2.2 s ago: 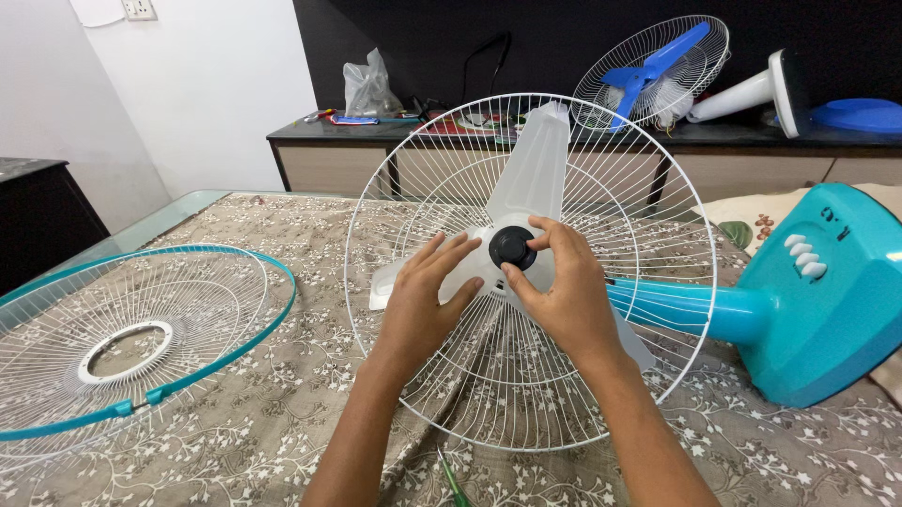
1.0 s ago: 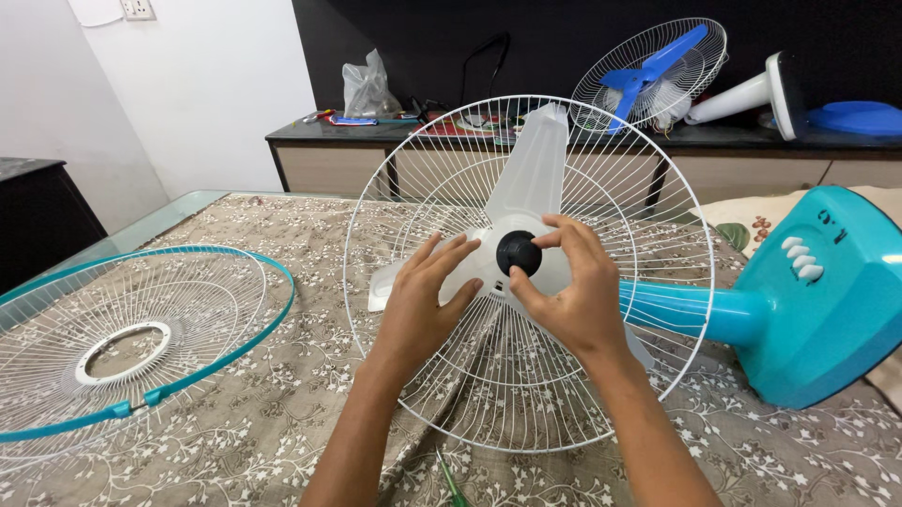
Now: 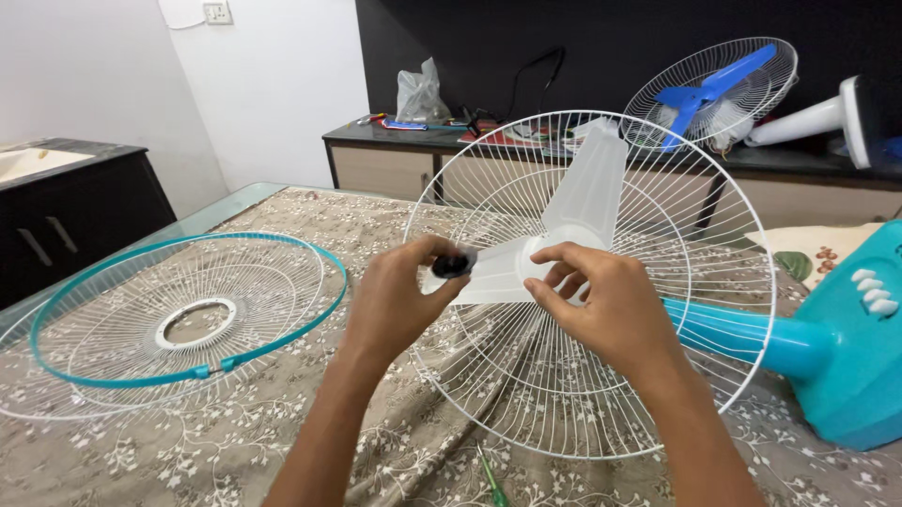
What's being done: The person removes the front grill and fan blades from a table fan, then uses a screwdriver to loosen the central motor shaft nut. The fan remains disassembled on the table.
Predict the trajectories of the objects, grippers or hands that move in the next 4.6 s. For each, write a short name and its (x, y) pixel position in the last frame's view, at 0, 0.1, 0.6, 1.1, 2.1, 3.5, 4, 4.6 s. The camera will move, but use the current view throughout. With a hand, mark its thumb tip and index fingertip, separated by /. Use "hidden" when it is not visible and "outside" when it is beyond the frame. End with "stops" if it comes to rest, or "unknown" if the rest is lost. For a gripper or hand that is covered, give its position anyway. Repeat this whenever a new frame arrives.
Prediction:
black blade cap knob: (452, 263) (412, 292) (293, 377) (301, 371) stops
left hand: (461, 284)/(455, 256) (420, 313)/(415, 294) (299, 394)/(293, 375) (345, 372)/(303, 369) (506, 308)/(492, 238) (497, 304)/(494, 240) (503, 319)/(494, 247) (496, 323)/(496, 252)
right hand: (531, 290)/(535, 263) (527, 292)/(529, 270) (535, 294)/(535, 277) (617, 258)/(624, 248) (620, 283)/(612, 282) (557, 262)/(591, 275) (559, 257)/(587, 269) (556, 258)/(585, 269)

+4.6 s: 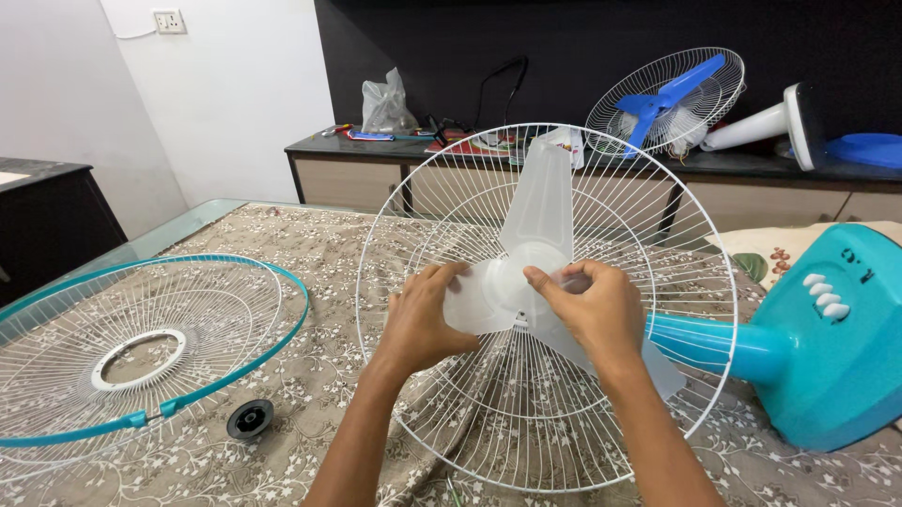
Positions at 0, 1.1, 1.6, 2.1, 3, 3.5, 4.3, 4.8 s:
translucent white three-blade propeller: (530, 276) (529, 284) (528, 279) (527, 280) (529, 282) (532, 280) (464, 256) (216, 217)
left hand: (467, 351)/(464, 274) (460, 295)/(450, 326) (515, 287)/(527, 285) (524, 285)/(520, 286) (516, 278)/(523, 280) (499, 278)/(510, 278) (463, 262)/(448, 246) (245, 246)/(227, 218)
right hand: (526, 279)/(557, 288) (552, 276)/(561, 292) (530, 280)/(535, 275) (530, 277)/(535, 277) (542, 267)/(542, 273) (588, 270)/(577, 271) (527, 257)/(520, 296) (499, 285)/(498, 289)

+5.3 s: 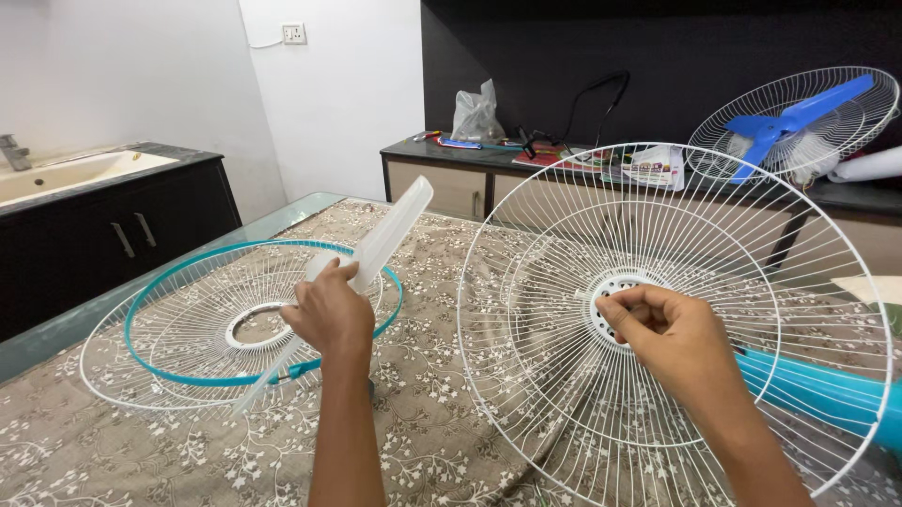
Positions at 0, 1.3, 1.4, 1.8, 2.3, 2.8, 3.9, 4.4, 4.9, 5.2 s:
translucent white three-blade propeller: (335, 275) (263, 317) stops
white plastic grill lock nut: (624, 303) (630, 304) (631, 302) (630, 302) (631, 313) (635, 317) (638, 324) stops
left hand: (348, 302)/(353, 270) (601, 333)/(594, 291) (592, 330)/(590, 298) (478, 301)/(445, 253) (485, 252)/(455, 266) (465, 276)/(479, 285) (461, 321)/(460, 293) stops
right hand: (603, 309)/(604, 315) (612, 331)/(651, 294) (602, 329)/(651, 293) (601, 324)/(645, 299) (592, 317)/(649, 305) (601, 325)/(647, 302) (604, 331)/(639, 300) (605, 345)/(631, 297) (612, 341)/(618, 302) (614, 344)/(624, 306)

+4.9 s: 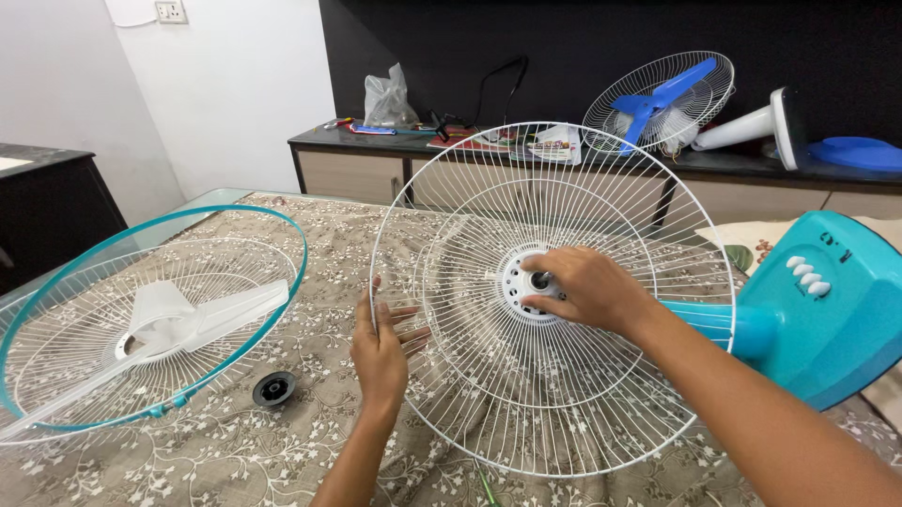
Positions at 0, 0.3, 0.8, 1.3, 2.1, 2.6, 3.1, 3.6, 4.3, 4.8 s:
right hand: (524, 305)/(526, 269) (525, 307)/(532, 271) (513, 294)/(535, 269) (513, 296)/(537, 271) (517, 286)/(546, 275) (515, 269)/(547, 272) (535, 316)/(544, 262) (515, 301)/(552, 267) (517, 287)/(555, 270) (515, 290)/(538, 259)

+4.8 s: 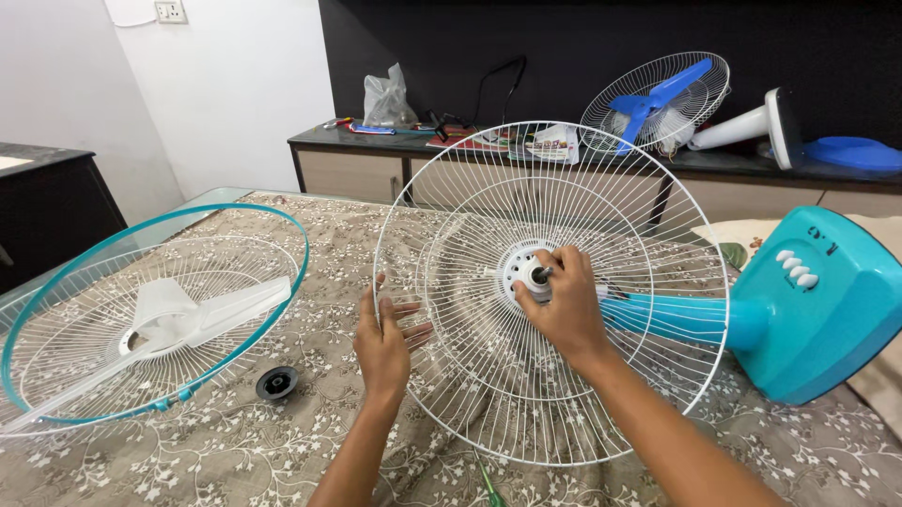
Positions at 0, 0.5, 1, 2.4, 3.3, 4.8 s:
left hand: (384, 297)/(383, 274) (382, 299)/(381, 276) (393, 293)/(367, 270) (532, 307)/(530, 287) (536, 306)/(526, 276) (520, 303)/(529, 246)
right hand: (517, 286)/(539, 256) (522, 300)/(519, 265) (536, 302)/(519, 268) (559, 290)/(564, 275) (564, 284)/(565, 275) (530, 286)/(568, 267)

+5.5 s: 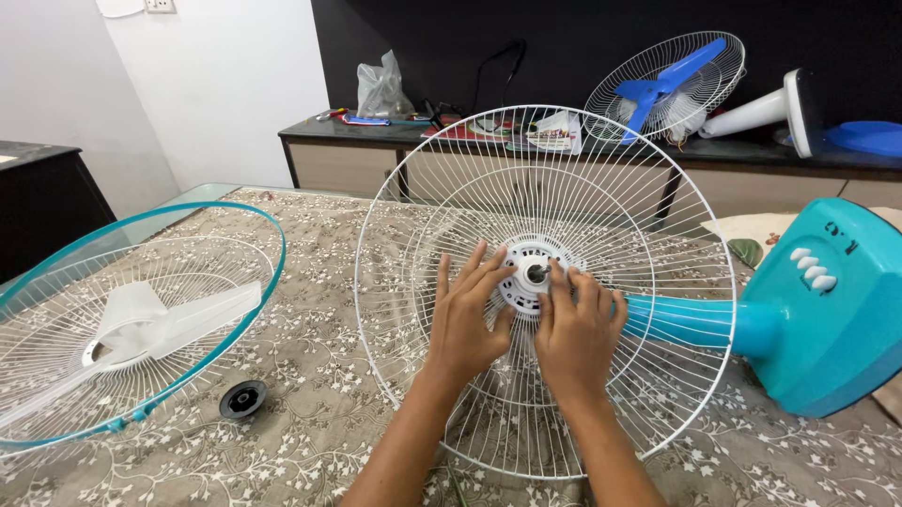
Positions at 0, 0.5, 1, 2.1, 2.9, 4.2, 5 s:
left hand: (507, 310)/(514, 271) (510, 311)/(523, 300) (508, 312)/(523, 297) (509, 308)/(512, 287) (511, 306)/(513, 294) (505, 309)/(509, 272) (506, 308)/(514, 290)
right hand: (542, 294)/(553, 264) (555, 283)/(555, 270) (553, 280)/(561, 266) (551, 282)/(555, 269) (554, 284)/(555, 267) (541, 294)/(557, 267) (555, 282)/(562, 269)

